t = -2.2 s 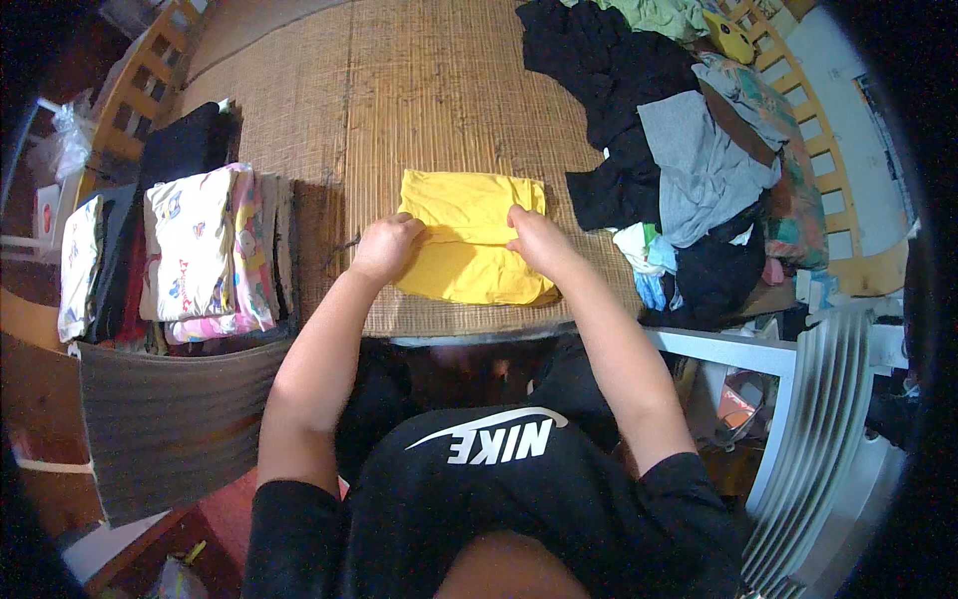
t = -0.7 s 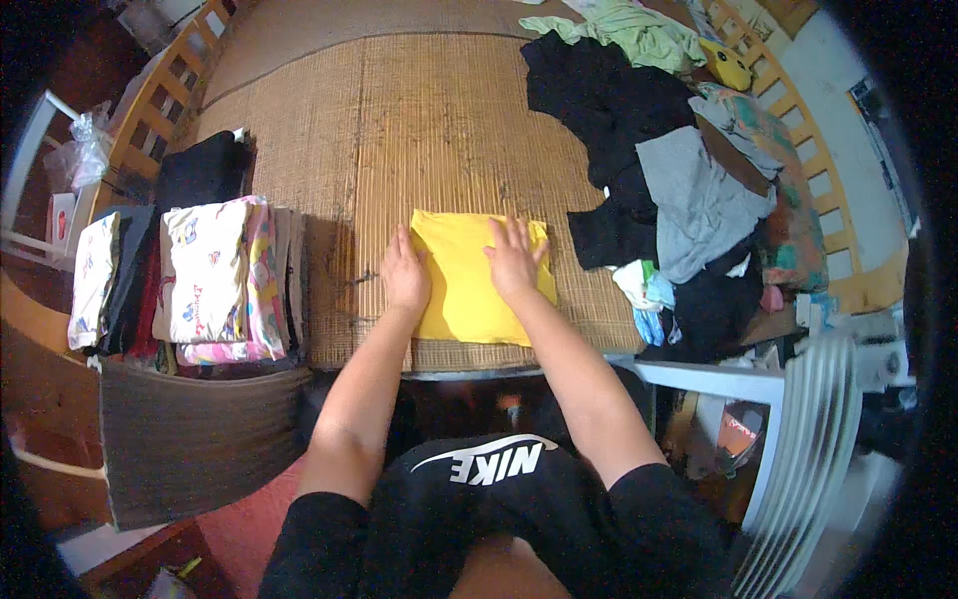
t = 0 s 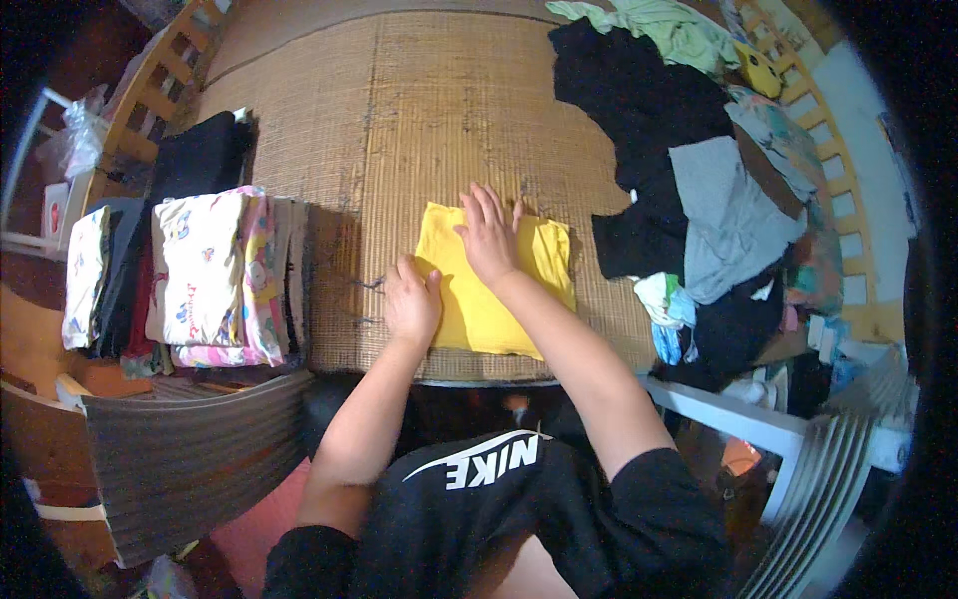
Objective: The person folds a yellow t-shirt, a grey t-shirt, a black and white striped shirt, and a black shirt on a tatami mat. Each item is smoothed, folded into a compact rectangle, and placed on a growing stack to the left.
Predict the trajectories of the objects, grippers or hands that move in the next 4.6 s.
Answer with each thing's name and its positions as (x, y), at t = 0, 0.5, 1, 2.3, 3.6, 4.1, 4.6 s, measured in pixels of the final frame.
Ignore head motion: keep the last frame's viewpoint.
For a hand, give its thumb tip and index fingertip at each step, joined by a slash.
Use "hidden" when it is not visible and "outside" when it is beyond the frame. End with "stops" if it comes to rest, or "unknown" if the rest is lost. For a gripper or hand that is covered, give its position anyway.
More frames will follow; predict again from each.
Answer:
yellow t-shirt: (491, 283) (492, 275) (499, 271) (206, 262) (194, 269) stops
grey shirt with brown collar: (730, 210) (730, 210) (730, 210) (730, 210) (730, 210) (724, 204) (750, 169)
left hand: (435, 276)/(410, 259) (445, 274)/(434, 265) (452, 272)/(466, 270) (204, 316)/(155, 342) (521, 344)/(531, 323) (519, 337)/(531, 310) (541, 275)/(540, 256)
right hand: (457, 228)/(466, 194) (534, 297)/(561, 286) (537, 274)/(535, 268) (183, 308)/(176, 277) (726, 158)/(735, 155) (754, 176)/(767, 170) (672, 89)/(666, 112)

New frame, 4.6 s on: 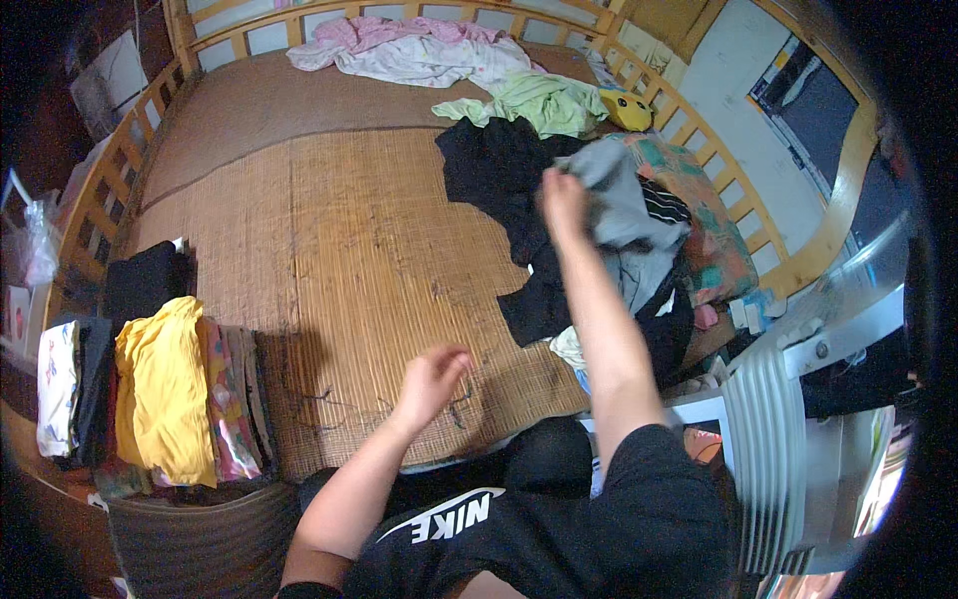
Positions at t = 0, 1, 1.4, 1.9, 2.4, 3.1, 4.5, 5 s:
grey shirt with brown collar: (626, 213) (448, 339) (444, 335) (444, 352) (440, 345) (451, 340) (364, 203) (373, 280)
left hand: (466, 358)/(462, 343) (388, 337)/(400, 340) (352, 323)/(362, 322) (366, 340)/(359, 334) (368, 338)/(359, 331) (374, 356)/(367, 350) (267, 288)/(271, 283) (327, 386)/(307, 376)
right hand: (546, 169)/(546, 190) (409, 292)/(388, 292) (467, 243)/(462, 234) (484, 311)/(477, 307) (438, 365)/(438, 358) (504, 268)/(501, 271) (483, 237)/(484, 231) (474, 337)/(484, 335)

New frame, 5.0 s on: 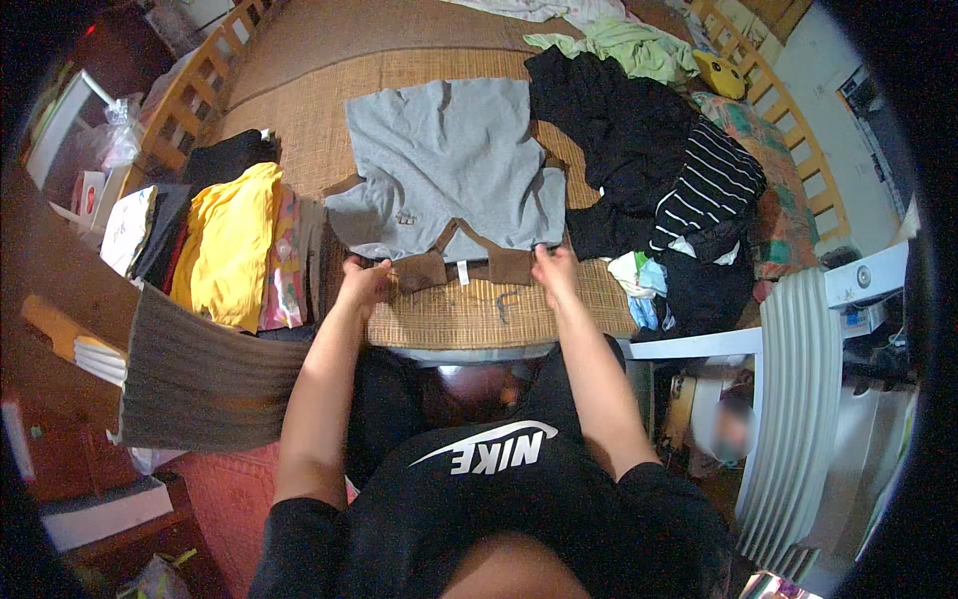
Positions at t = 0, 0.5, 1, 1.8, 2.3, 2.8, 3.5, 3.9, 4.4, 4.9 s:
grey shirt with brown collar: (446, 177) (446, 183) (450, 196) (450, 182) (436, 187) (448, 188) (445, 189) (451, 188) (456, 197) (458, 195)
left hand: (385, 266)/(368, 257) (413, 286)/(411, 288) (415, 307)/(387, 301) (349, 240)/(342, 245) (383, 244)/(377, 235) (406, 277)/(409, 265) (404, 294)/(411, 287) (398, 280)/(394, 269) (416, 265)/(413, 254) (414, 265)/(413, 249)
right hand: (534, 245)/(545, 247) (521, 263)/(522, 271) (513, 293)/(526, 278) (360, 201)/(354, 196) (370, 188)/(358, 186) (398, 208)/(408, 195) (369, 204)/(369, 189) (428, 209)/(426, 191) (555, 190)/(570, 190) (603, 198)/(604, 202)

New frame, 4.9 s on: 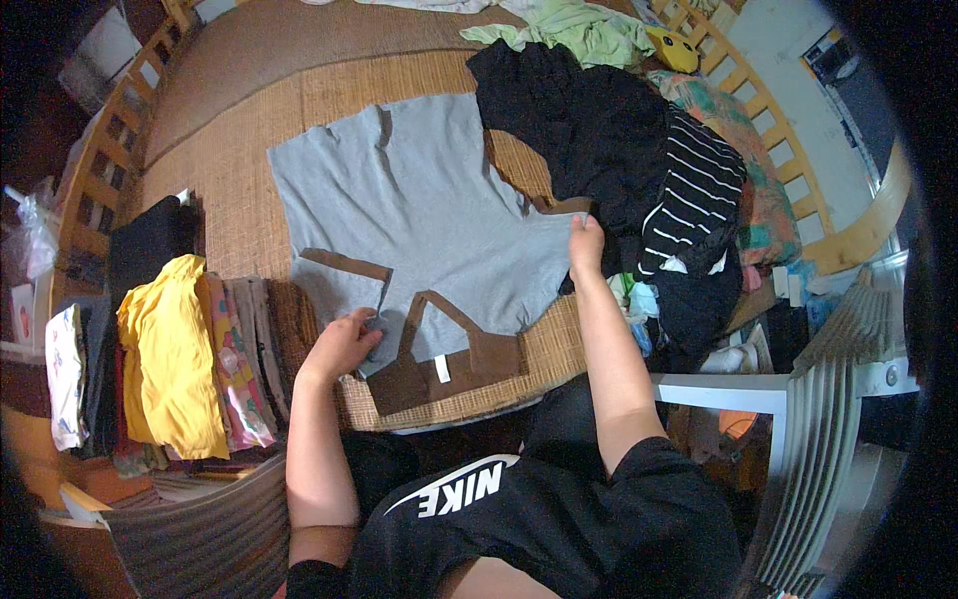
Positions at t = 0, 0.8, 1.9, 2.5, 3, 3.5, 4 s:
left hand: (378, 335)/(372, 314) (387, 317)/(382, 300) (519, 301)/(522, 275) (523, 302)/(525, 278) (518, 293)/(515, 270) (465, 227)/(455, 227) (522, 300)/(532, 270)
right hand: (575, 214)/(575, 216) (520, 204)/(523, 203) (518, 212)/(506, 203) (524, 198)/(519, 193) (495, 195)/(491, 190) (503, 195)/(508, 191) (501, 196)/(505, 185)

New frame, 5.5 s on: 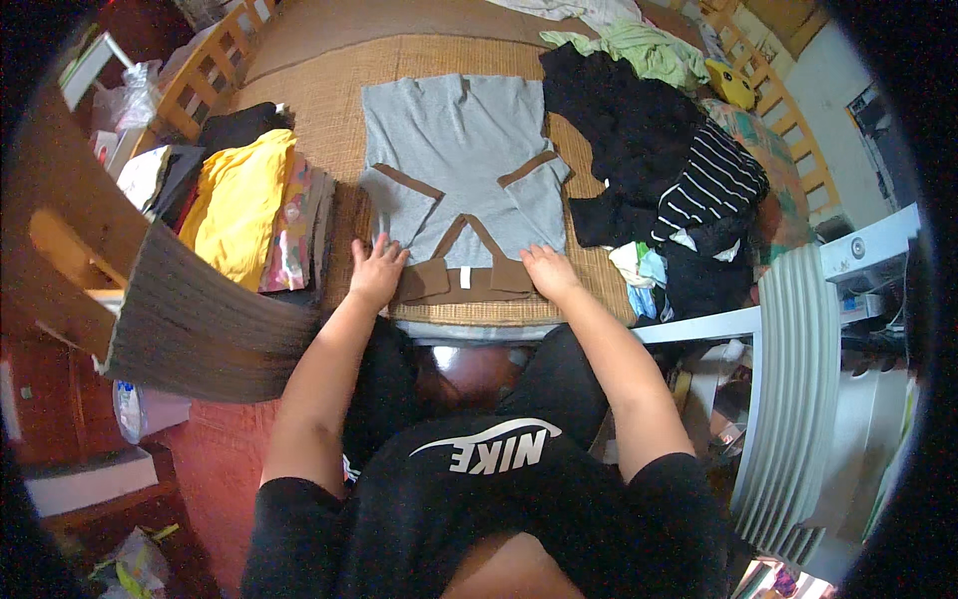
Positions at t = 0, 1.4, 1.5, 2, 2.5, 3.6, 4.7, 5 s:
grey shirt with brown collar: (461, 183) (456, 191) (457, 188) (456, 178) (456, 176) (463, 213) (462, 224) (463, 225)
left hand: (392, 271)/(404, 252) (420, 268)/(414, 267) (415, 227)/(410, 228) (385, 233)/(359, 229) (398, 211)/(384, 219) (393, 289)/(392, 283) (349, 151)/(341, 152) (354, 145)/(341, 150)
right hand: (531, 266)/(529, 257) (527, 264)/(523, 263) (520, 229)/(522, 225) (534, 208)/(554, 202) (517, 193)/(535, 194) (554, 271)/(555, 271) (552, 142)/(561, 138) (553, 138)/(561, 135)

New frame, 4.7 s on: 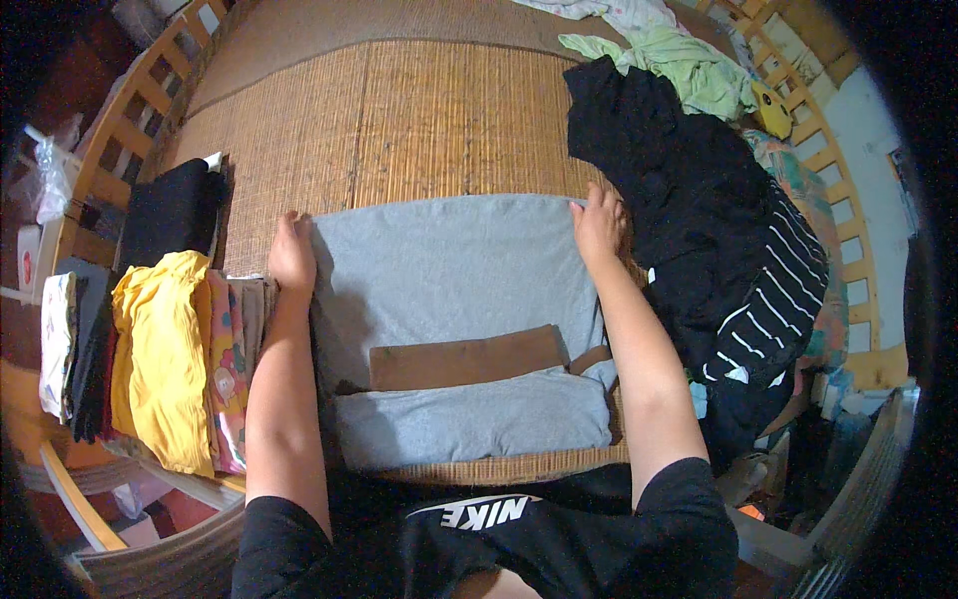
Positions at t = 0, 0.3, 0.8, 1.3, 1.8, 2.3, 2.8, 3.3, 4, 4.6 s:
grey shirt with brown collar: (461, 326) (462, 324) (460, 323) (460, 328) (463, 319) (456, 335) (457, 350) (459, 302) (455, 288) (462, 338)
left hand: (306, 221)/(297, 221) (313, 211)/(297, 216) (401, 342)/(378, 326) (399, 402)/(393, 354) (364, 384)/(339, 355) (365, 420)/(363, 380) (348, 421)/(350, 416) (316, 275)/(311, 257) (323, 304)/(303, 295) (319, 369)/(303, 347)
right hand: (581, 201)/(594, 196) (581, 192)/(592, 189) (537, 322)/(552, 305) (553, 358)/(583, 329) (589, 354)/(604, 343) (579, 378)/(602, 352) (596, 397)/(595, 387) (584, 245)/(581, 246) (577, 281)/(584, 273) (594, 368)/(609, 363)

